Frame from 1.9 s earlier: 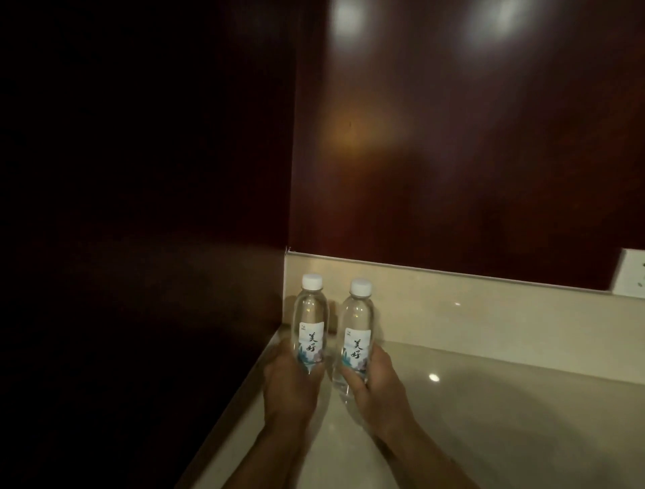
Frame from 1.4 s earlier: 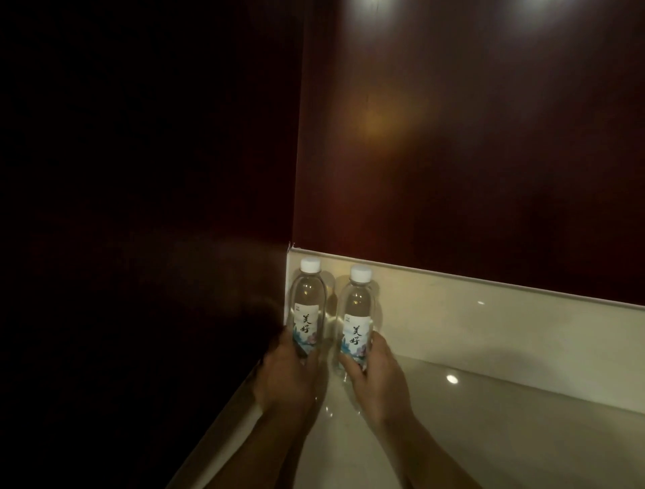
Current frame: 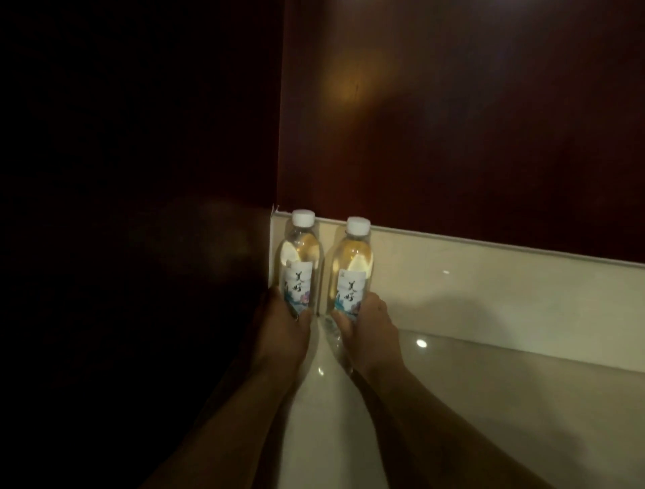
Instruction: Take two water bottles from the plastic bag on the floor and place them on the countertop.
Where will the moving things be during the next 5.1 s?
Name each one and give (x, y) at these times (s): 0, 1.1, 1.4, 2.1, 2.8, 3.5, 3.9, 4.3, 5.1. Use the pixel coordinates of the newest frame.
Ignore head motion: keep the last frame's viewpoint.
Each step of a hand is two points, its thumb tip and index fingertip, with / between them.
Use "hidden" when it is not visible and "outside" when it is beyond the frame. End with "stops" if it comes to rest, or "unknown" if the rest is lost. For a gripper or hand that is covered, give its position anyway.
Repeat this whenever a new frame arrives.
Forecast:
left hand: (308, 307)/(288, 290) (312, 306)/(291, 288) (310, 305)/(289, 286) (317, 304)/(289, 283) (305, 306)/(283, 286) (313, 307)/(288, 295) (328, 332)/(331, 343) outside unknown
right hand: (336, 310)/(354, 299) (332, 308)/(354, 299) (334, 308)/(355, 299) (334, 301)/(361, 286) (327, 306)/(350, 293) (331, 329)/(359, 312) (342, 391)/(365, 376) outside unknown

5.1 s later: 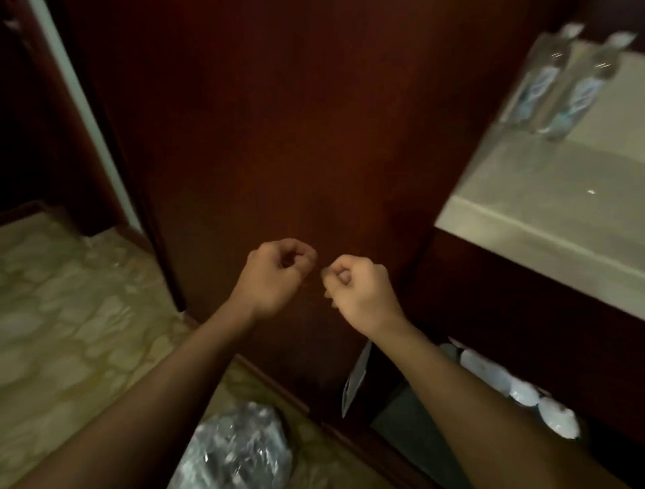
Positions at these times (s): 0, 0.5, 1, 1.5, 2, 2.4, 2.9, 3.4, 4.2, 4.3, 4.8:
clear water bottle with white cap: hidden hidden (223, 458) (238, 467) (237, 465) (230, 466) (216, 452) (218, 462) (208, 433) (204, 428) (203, 383)
clear water bottle with blue-flower label: hidden hidden (221, 423) (221, 423) (221, 423) (221, 423) (230, 424) (241, 429) (226, 428) (223, 421) (233, 366)
left hand: (312, 251)/(319, 257) (191, 392)/(197, 390) (210, 452)/(212, 454) (221, 445)/(225, 443) (224, 451)/(228, 449) (228, 453)/(230, 471) (222, 443)/(225, 456) (219, 452)/(221, 465) (212, 429)/(213, 435) (209, 427)/(212, 432) (208, 391)/(220, 392)
right hand: (322, 270)/(324, 289) (219, 413)/(218, 420) (225, 455)/(223, 459) (226, 437)/(245, 439) (226, 438)/(242, 446) (217, 479)/(236, 475) (225, 432)/(233, 439) (224, 422)/(246, 422) (221, 435)/(229, 444) (216, 431)/(231, 432) (226, 385)/(248, 375)

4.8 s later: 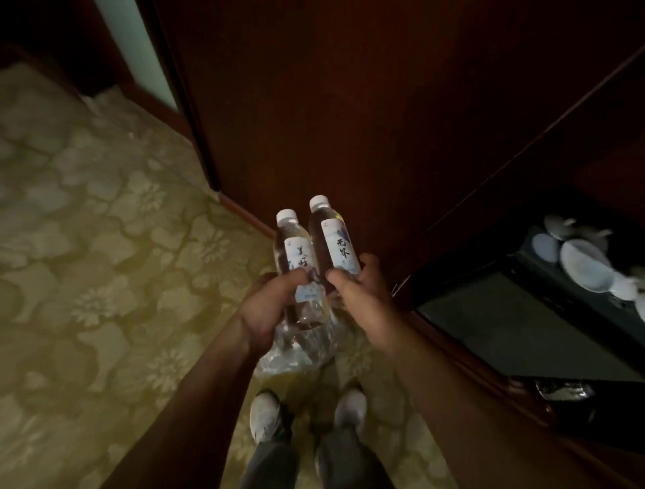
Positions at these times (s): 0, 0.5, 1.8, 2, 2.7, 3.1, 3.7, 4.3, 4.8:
clear water bottle with white cap: (299, 270) (496, 196) outside outside outside outside outside outside outside
clear water bottle with blue-flower label: (336, 252) (586, 151) outside outside outside outside outside outside outside
left hand: (314, 279)/(314, 280) (547, 218)/(497, 195) outside outside outside outside outside outside outside
right hand: (327, 273)/(345, 262) (558, 221)/(575, 173) outside outside outside outside outside outside outside

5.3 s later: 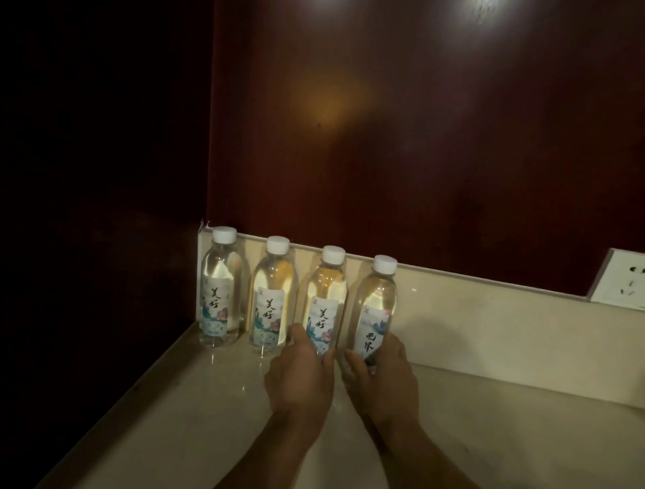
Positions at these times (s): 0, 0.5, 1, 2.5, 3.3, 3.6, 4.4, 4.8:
left hand: (333, 339)/(307, 329) (335, 339)/(306, 326) (334, 343)/(306, 336) (331, 407)/(318, 398) unknown
right hand: (342, 350)/(367, 343) (347, 352)/(370, 340) (342, 355)/(369, 347) (377, 437)/(387, 416) unknown

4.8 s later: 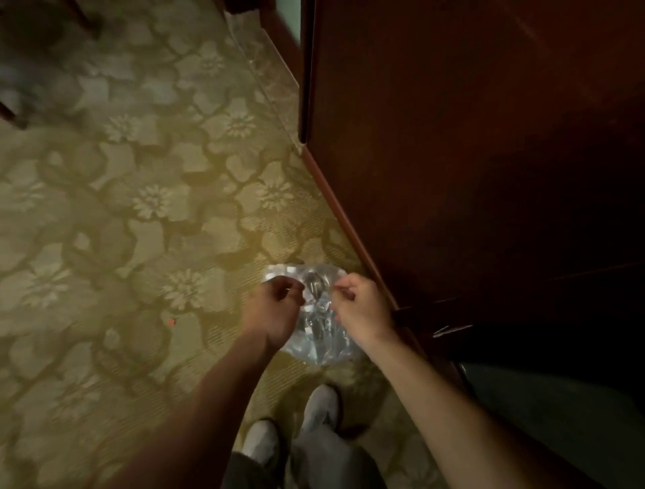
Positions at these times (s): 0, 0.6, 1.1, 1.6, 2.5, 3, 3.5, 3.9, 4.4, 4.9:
clear water bottle with blue-flower label: hidden (308, 325) (311, 325) (305, 299) (268, 302) (271, 313) (295, 360) (465, 414) hidden hidden
clear water bottle with white cap: hidden hidden hidden hidden hidden (294, 325) (330, 374) (527, 428) hidden hidden
left hand: (298, 283)/(308, 288) (297, 307)/(302, 311) (302, 308)/(307, 310) (311, 307)/(307, 300) (273, 304)/(268, 307) (275, 298)/(284, 321) (298, 347)/(316, 372) (510, 419)/(462, 396) unknown
right hand: (328, 288)/(325, 287) (306, 324)/(312, 325) (303, 323)/(315, 322) (303, 289)/(302, 290) (277, 321)/(276, 326) (285, 310)/(292, 317) (331, 361)/(326, 380) (559, 455)/(518, 411) unknown

